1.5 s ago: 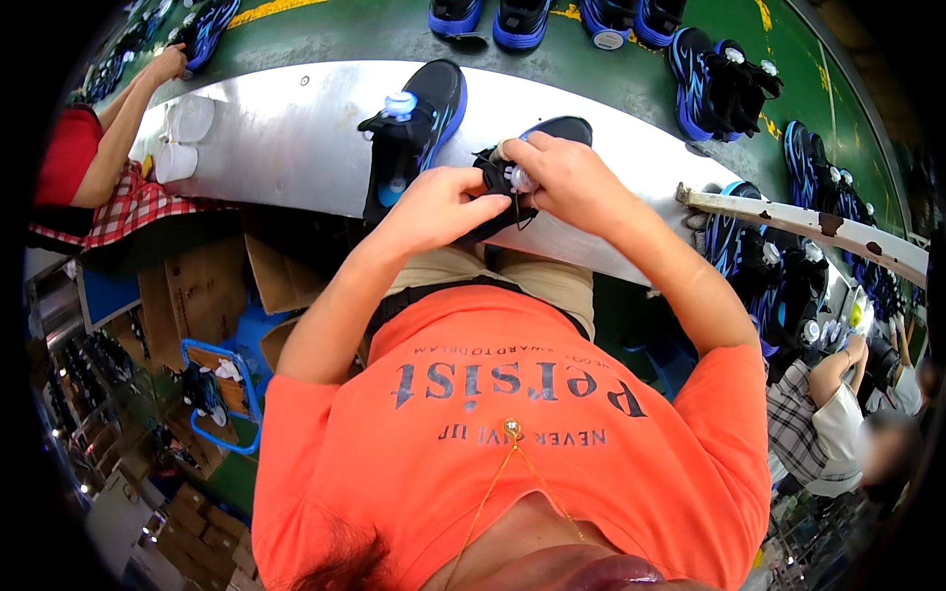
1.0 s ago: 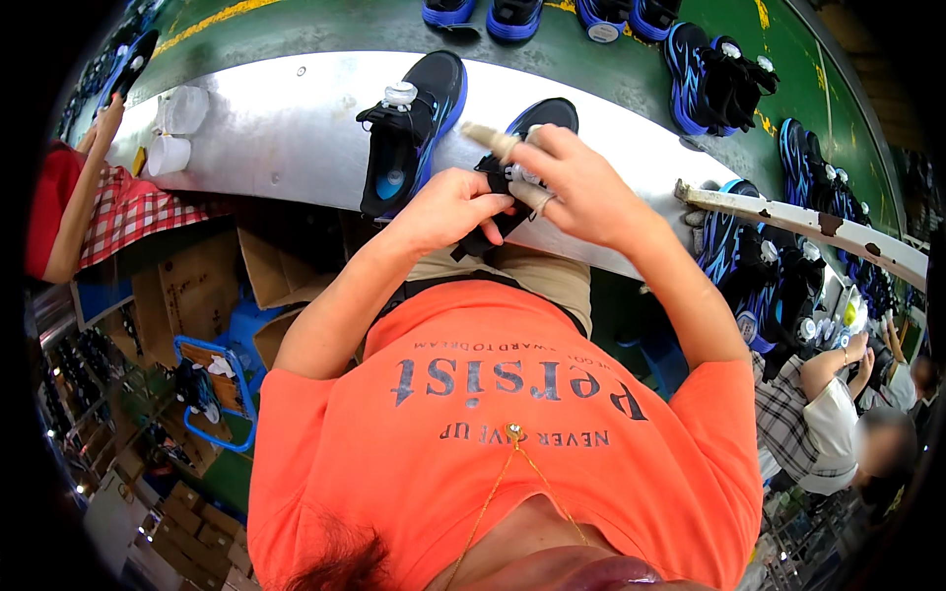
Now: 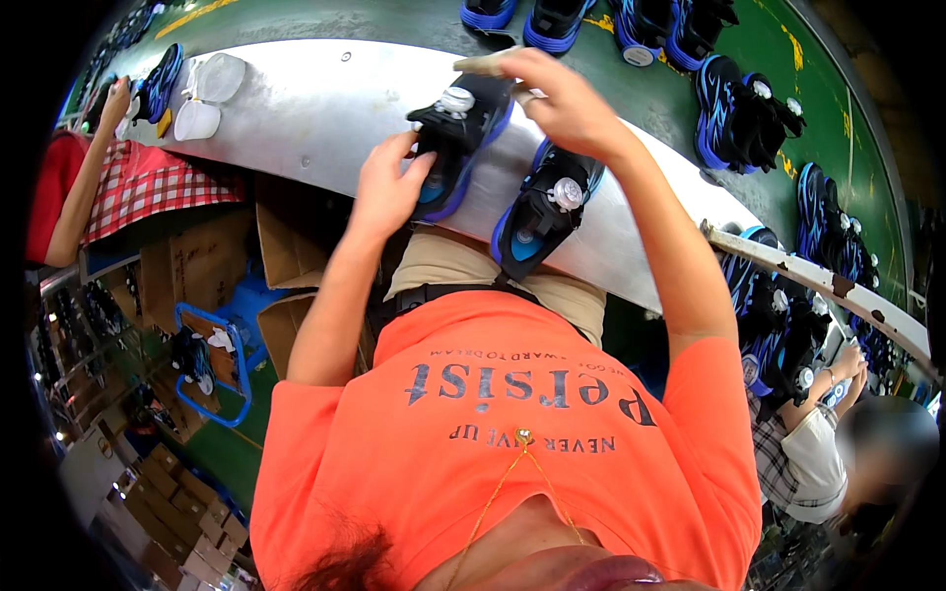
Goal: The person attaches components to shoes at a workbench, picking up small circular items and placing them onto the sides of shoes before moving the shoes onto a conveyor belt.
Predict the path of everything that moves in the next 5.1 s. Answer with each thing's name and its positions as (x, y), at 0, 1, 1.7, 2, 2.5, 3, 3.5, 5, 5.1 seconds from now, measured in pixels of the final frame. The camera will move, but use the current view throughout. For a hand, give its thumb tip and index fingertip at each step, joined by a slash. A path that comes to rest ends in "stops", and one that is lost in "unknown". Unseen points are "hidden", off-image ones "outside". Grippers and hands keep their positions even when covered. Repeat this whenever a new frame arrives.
black and blue sneaker with dial: (460, 136) (472, 169) (495, 168) (486, 168) (495, 170) (498, 172) (498, 172) (514, 170) (505, 172)
black and blue sneaker with dial: (547, 207) (547, 207) (547, 207) (547, 207) (557, 207) (567, 208) (571, 210) (569, 226) (567, 224)
left hand: (420, 155)/(414, 137) (444, 156)/(443, 155) (481, 196)/(493, 208) (477, 198)/(487, 211) (495, 183)/(508, 167) (548, 241)/(551, 254) (555, 245)/(563, 257) (523, 206)/(524, 167) (515, 196)/(521, 164)
right hand: (525, 105)/(482, 78) (495, 187)/(469, 158) (489, 178)/(456, 139) (474, 181)/(444, 128) (563, 234)/(555, 201) (565, 236)/(565, 200) (569, 245)/(562, 201) (566, 163)/(566, 125) (526, 123)/(526, 88)

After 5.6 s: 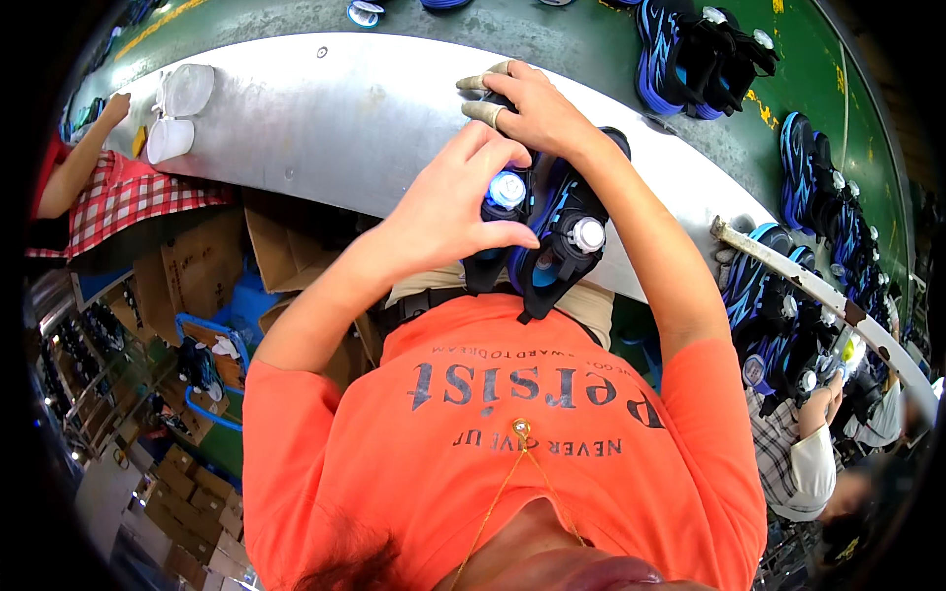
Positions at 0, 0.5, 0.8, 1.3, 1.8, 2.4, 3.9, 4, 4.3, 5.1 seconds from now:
black and blue sneaker with dial: (500, 192) (496, 200) (497, 198) (496, 199) (501, 198) (524, 159) outside stops
black and blue sneaker with dial: (571, 229) (571, 229) (571, 229) (571, 229) (571, 229) (600, 214) outside stops
black and blue sneaker with dial: outside outside outside outside outside outside (587, 219) (584, 214) (583, 221) (580, 200)
left hand: (512, 213)/(527, 168) (499, 218)/(522, 175) (515, 218)/(523, 171) (507, 219)/(532, 174) (505, 225)/(518, 191) (554, 313)/(585, 262) (534, 216)/(534, 199) (536, 213)/(536, 196) (539, 178)/(529, 179) (563, 241)/(557, 253)
right hand: (474, 112)/(472, 84) (480, 115)/(476, 88) (485, 116)/(481, 88) (489, 115)/(482, 88) (489, 118)/(477, 93) outside (604, 235)/(588, 175) (594, 232)/(574, 171) (587, 237)/(577, 216) (578, 257)/(568, 221)

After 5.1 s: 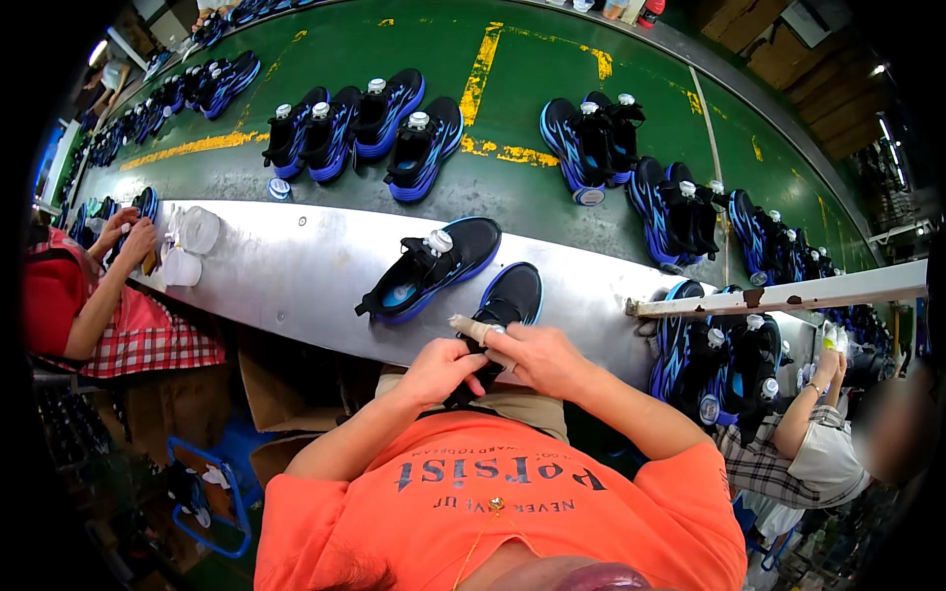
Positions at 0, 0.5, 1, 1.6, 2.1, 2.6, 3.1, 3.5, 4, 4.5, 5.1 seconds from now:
black and blue sneaker with dial: (432, 269) (432, 269) (453, 287) (456, 285) (457, 288) (466, 292) (458, 296) (425, 289) (425, 289) (425, 289) (424, 307)
black and blue sneaker with dial: (497, 325) (499, 332) (508, 345) (508, 345) (508, 345) (523, 340) (529, 339) (524, 341) (483, 329) (484, 330) (477, 347)
left hand: (485, 359)/(485, 371) (479, 376)/(485, 378) (413, 277)/(409, 277) (446, 317)/(450, 326) (458, 318)/(461, 328) (481, 307)/(486, 288) (488, 316)/(501, 292) (489, 358)/(487, 359) (470, 363)/(484, 361) (470, 368)/(487, 365) (435, 309)/(443, 287)
right hand: (499, 369)/(482, 341) (500, 312)/(476, 276) (458, 308)/(430, 278) (461, 312)/(420, 279) (451, 311)/(427, 274) (528, 359)/(516, 339) (527, 354)/(526, 331) (518, 370)/(510, 335) (481, 350)/(475, 318) (478, 356)/(477, 326) (435, 239)/(439, 218)

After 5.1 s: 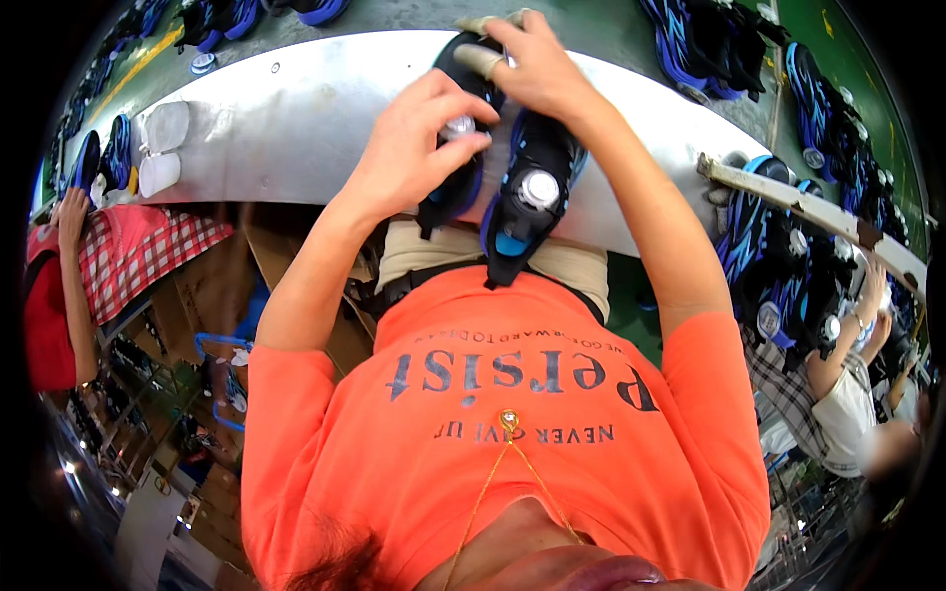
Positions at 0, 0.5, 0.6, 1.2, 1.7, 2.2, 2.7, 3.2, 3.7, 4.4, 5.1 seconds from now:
black and blue sneaker with dial: (458, 136) (482, 171) (482, 173) (482, 171) (477, 171) (469, 149) (466, 148) (458, 146) (456, 154) (458, 154) outside
black and blue sneaker with dial: (531, 192) (531, 192) (531, 192) (531, 192) (531, 192) (531, 192) (531, 192) (531, 192) (539, 176) (539, 183) outside
left hand: (474, 147)/(485, 118) (469, 156)/(477, 111) (469, 174)/(484, 131) (466, 185)/(464, 126) (450, 176)/(465, 130) (437, 181)/(462, 181) (436, 185)/(463, 179) (430, 181)/(458, 179) (536, 237)/(550, 238) (500, 277)/(510, 237) outside
right hand: (472, 57)/(477, 31) (443, 48)/(446, 38) (444, 48)/(444, 38) (442, 53)/(441, 37) (448, 50)/(445, 33) (461, 174)/(431, 146) (453, 168)/(449, 130) (455, 160)/(454, 136) (551, 210)/(528, 168) (566, 186)/(577, 126) outside

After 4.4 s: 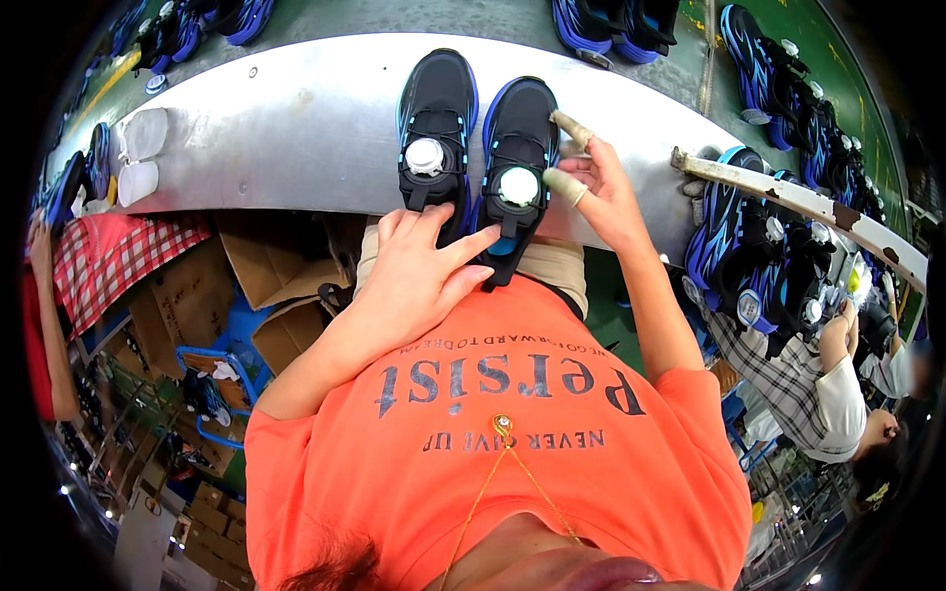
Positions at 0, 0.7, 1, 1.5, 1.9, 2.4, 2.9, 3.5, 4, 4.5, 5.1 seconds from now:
black and blue sneaker with dial: (435, 145) outside outside stops
black and blue sneaker with dial: (516, 174) outside outside stops
black and blue sneaker with dial: (588, 25) (588, 25) outside (369, 77) (369, 77) (369, 77) (369, 77) (369, 77) (386, 99) (430, 132) (439, 140)
black and blue sneaker with dial: (646, 25) (646, 25) outside (461, 160) (488, 157) (499, 163) (493, 167) (498, 166) (519, 180) stops
left hand: (479, 269)/(487, 229) outside outside (327, 189)/(349, 147) (440, 160)/(442, 146) (468, 199)/(456, 203) (485, 213)/(487, 221) (481, 213)/(487, 221) (347, 117)/(343, 105) (377, 129)/(372, 136) (435, 173)/(448, 184)
right hand: (543, 176)/(553, 117) outside outside (453, 262)/(422, 235) (495, 162)/(456, 110) (508, 183)/(474, 145) (493, 193)/(456, 135) (491, 209)/(456, 155) (433, 98)/(379, 59) (457, 144)/(410, 122) (438, 151)/(386, 108)

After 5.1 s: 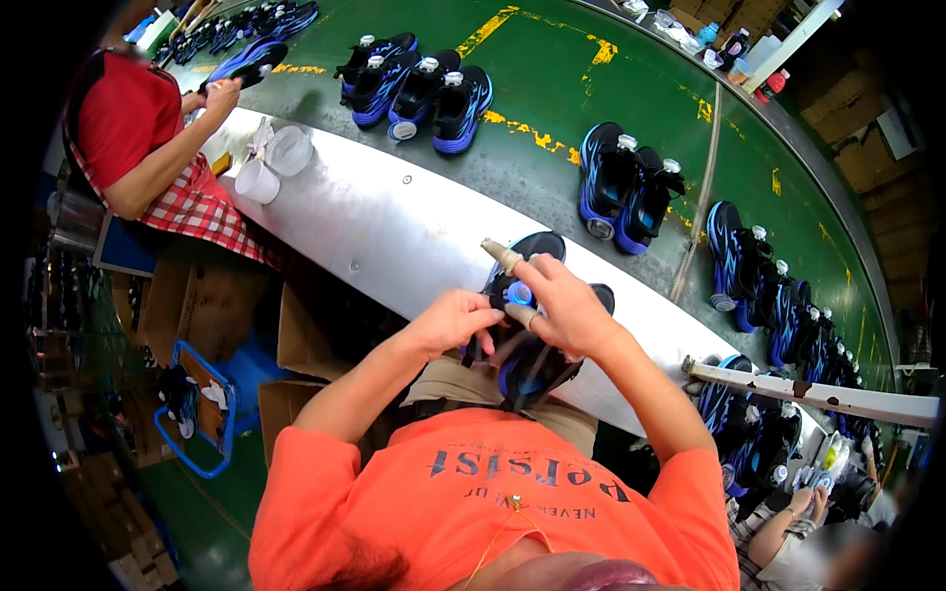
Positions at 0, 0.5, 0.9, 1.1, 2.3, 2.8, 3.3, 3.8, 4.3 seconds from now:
black and blue sneaker with dial: (511, 293) (525, 291) (527, 293) (527, 292) (496, 279) (496, 279) (496, 279) (496, 279) (494, 293)
black and blue sneaker with dial: (553, 352) (553, 352) (563, 343) (557, 344) (533, 331) (535, 331) (535, 333) (537, 332) (529, 351)
left hand: (499, 315)/(503, 329) (513, 293)/(498, 301) (536, 319)/(543, 298) (533, 322)/(544, 297) (517, 357)/(527, 360) (521, 359)/(533, 362) (520, 361)/(533, 363) (516, 392)/(512, 400) (510, 290)/(517, 265)
right hand: (511, 298)/(493, 253) (539, 292)/(533, 252) (566, 366)/(566, 334) (565, 354)/(569, 327) (531, 350)/(534, 323) (534, 355)/(536, 326) (527, 352)/(534, 325) (531, 348)/(526, 329) (484, 234)/(481, 220)

